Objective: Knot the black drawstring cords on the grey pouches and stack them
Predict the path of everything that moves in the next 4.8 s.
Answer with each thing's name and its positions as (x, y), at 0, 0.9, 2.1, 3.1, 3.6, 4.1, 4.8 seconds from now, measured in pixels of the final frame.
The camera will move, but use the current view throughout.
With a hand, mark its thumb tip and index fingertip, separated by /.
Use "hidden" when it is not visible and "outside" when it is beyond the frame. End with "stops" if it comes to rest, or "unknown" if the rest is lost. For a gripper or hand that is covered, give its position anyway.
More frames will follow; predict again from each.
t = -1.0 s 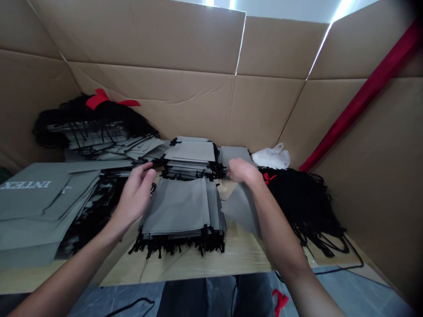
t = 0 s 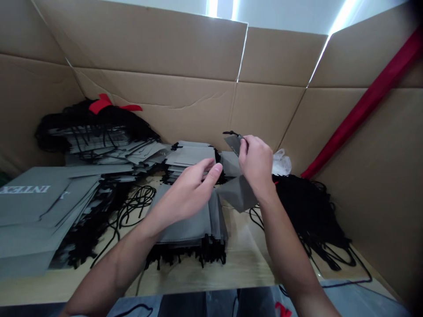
grey INTEX drawstring pouch: (234, 148) (214, 190) (206, 227) (202, 229) (214, 221) (208, 227) (210, 223)
grey INTEX drawstring pouch: (238, 193) (283, 254) (271, 237) (263, 241) (268, 239) (264, 234) (259, 238)
left hand: (223, 164)/(223, 162) (202, 162)/(201, 156) (218, 185)/(225, 178) (212, 194)/(215, 194) (213, 189)/(213, 194) stops
right hand: (244, 141)/(241, 144) (257, 171)/(254, 175) (230, 182)/(232, 179) (227, 187)/(222, 188) (228, 185)/(223, 185) (224, 191)/(220, 188) (228, 189)/(223, 190)

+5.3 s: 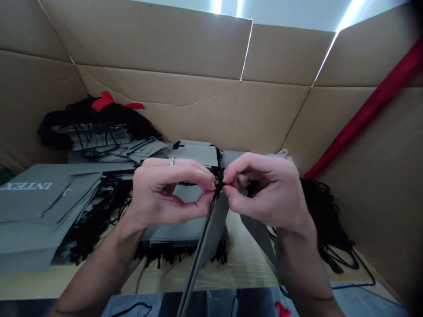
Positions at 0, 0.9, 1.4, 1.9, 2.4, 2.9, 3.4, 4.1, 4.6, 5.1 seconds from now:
grey INTEX drawstring pouch: (209, 238) (203, 214) (213, 224) (220, 234) (222, 245) (224, 235) (229, 235) (227, 256) (209, 280) (216, 271)
grey INTEX drawstring pouch: (262, 238) (259, 236) (284, 245) (270, 241) (289, 238) (295, 247) (298, 243) (294, 253) (276, 247) (275, 241)
left hand: (217, 192)/(214, 194) (219, 185)/(227, 184) (224, 196)/(228, 201) (223, 195)/(221, 201) (224, 192)/(229, 194) (224, 195)/(227, 202) (226, 197)/(219, 212) (226, 193)/(220, 208) (227, 214)/(213, 237) (227, 202)/(213, 220)
right hand: (229, 191)/(229, 188) (231, 182)/(235, 175) (224, 208)/(229, 197) (223, 205)/(224, 191) (236, 194)/(240, 183) (238, 182)/(242, 187) (235, 183)/(240, 185) (220, 208)/(224, 195) (224, 231)/(235, 212) (224, 212)/(229, 200)

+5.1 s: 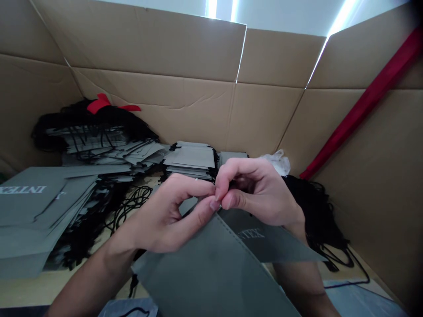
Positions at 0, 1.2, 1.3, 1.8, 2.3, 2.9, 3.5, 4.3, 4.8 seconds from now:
grey INTEX drawstring pouch: (208, 271) (220, 263) (220, 263) (214, 248) (206, 224) (210, 232) (221, 250) (219, 255) (205, 213)
grey INTEX drawstring pouch: (266, 240) (263, 230) (263, 232) (266, 238) (268, 246) (266, 250) (268, 231) (262, 235) (265, 219)
left hand: (220, 203)/(206, 221) (220, 192)/(223, 211) (221, 192)/(225, 209) (219, 187)/(221, 188) (216, 181)/(217, 181) (214, 185)/(216, 194) (215, 183)/(215, 197) (216, 188)/(215, 203) (202, 161)/(208, 165)
right hand: (217, 213)/(221, 200) (223, 186)/(222, 161) (224, 186)/(223, 170) (216, 184)/(221, 174) (212, 175)/(221, 175) (211, 174)/(218, 179) (221, 179)/(216, 168) (212, 191)/(217, 186) (236, 165)/(240, 162)

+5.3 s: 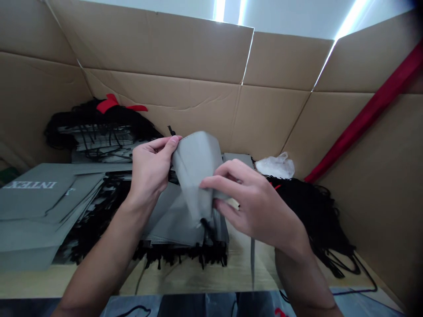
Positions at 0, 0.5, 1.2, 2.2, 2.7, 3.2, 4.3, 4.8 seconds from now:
grey INTEX drawstring pouch: (198, 174) (222, 228) (201, 227) (203, 219) (200, 239) (203, 239) (208, 242) (208, 233)
grey INTEX drawstring pouch: (253, 255) (280, 259) (264, 246) (278, 244) (277, 257) (283, 257) (288, 256) (286, 253)
left hand: (183, 138)/(182, 139) (235, 202)/(242, 174) (230, 189)/(230, 186) (215, 191)/(228, 190) (211, 207)/(213, 209) (207, 206)/(212, 213) (216, 198)/(219, 192) (223, 195)/(226, 179)
right hand: (218, 197)/(201, 188) (220, 196)/(225, 206) (224, 190)/(247, 177) (228, 191)/(229, 188) (229, 202)/(223, 201) (228, 211)/(226, 209) (231, 192)/(233, 192) (234, 190)/(237, 189)

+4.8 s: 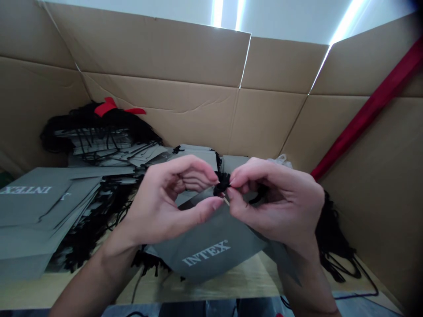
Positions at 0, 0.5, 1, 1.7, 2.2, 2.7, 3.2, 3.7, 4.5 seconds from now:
grey INTEX drawstring pouch: (206, 240) (213, 226) (214, 226) (216, 231) (213, 252) (212, 236) (212, 233) (223, 261) (216, 276)
grey INTEX drawstring pouch: (286, 261) (293, 267) (293, 270) (290, 270) (283, 256) (287, 260) (279, 257) (275, 251) (275, 246)
left hand: (221, 199)/(224, 183) (222, 196)/(226, 190) (223, 199)/(228, 193) (223, 204)/(227, 210) (216, 224)/(222, 225) (216, 197)/(220, 203) (212, 191)/(212, 200) (228, 212)/(229, 226) (231, 213)/(219, 231)
right hand: (232, 194)/(235, 193) (230, 187)/(232, 185) (232, 188)/(234, 190) (220, 212)/(218, 199) (225, 235)/(231, 214) (216, 208)/(220, 196) (211, 194)/(217, 195) (234, 189)/(233, 202) (226, 224)/(229, 207)

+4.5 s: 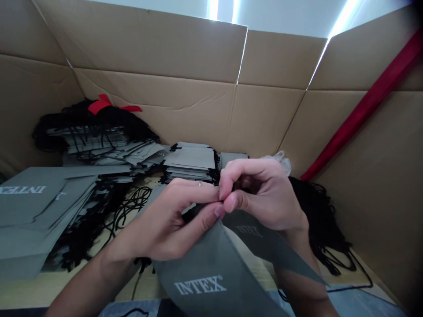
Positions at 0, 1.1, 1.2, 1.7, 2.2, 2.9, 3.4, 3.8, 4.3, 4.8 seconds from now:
grey INTEX drawstring pouch: (208, 273) (214, 253) (214, 254) (216, 268) (210, 271) (218, 257) (219, 264) (220, 252) (217, 269) (216, 277)
grey INTEX drawstring pouch: (268, 242) (271, 239) (271, 239) (264, 239) (268, 243) (266, 245) (263, 238) (266, 242) (267, 251) (266, 247)
left hand: (225, 209)/(213, 228) (220, 196)/(209, 215) (220, 199)/(199, 218) (217, 192)/(206, 220) (223, 196)/(211, 219) (224, 208)/(221, 225) (219, 193)/(211, 219) (225, 203)/(203, 221) (224, 206)/(210, 229) (226, 212)/(214, 236)
right hand: (219, 221)/(222, 204) (217, 188)/(226, 184) (218, 183)/(230, 185) (230, 165)/(221, 169) (216, 207)/(219, 192) (225, 203)/(229, 193) (227, 183)/(226, 176) (226, 177)/(232, 181) (225, 221)/(221, 184) (225, 203)/(228, 199)

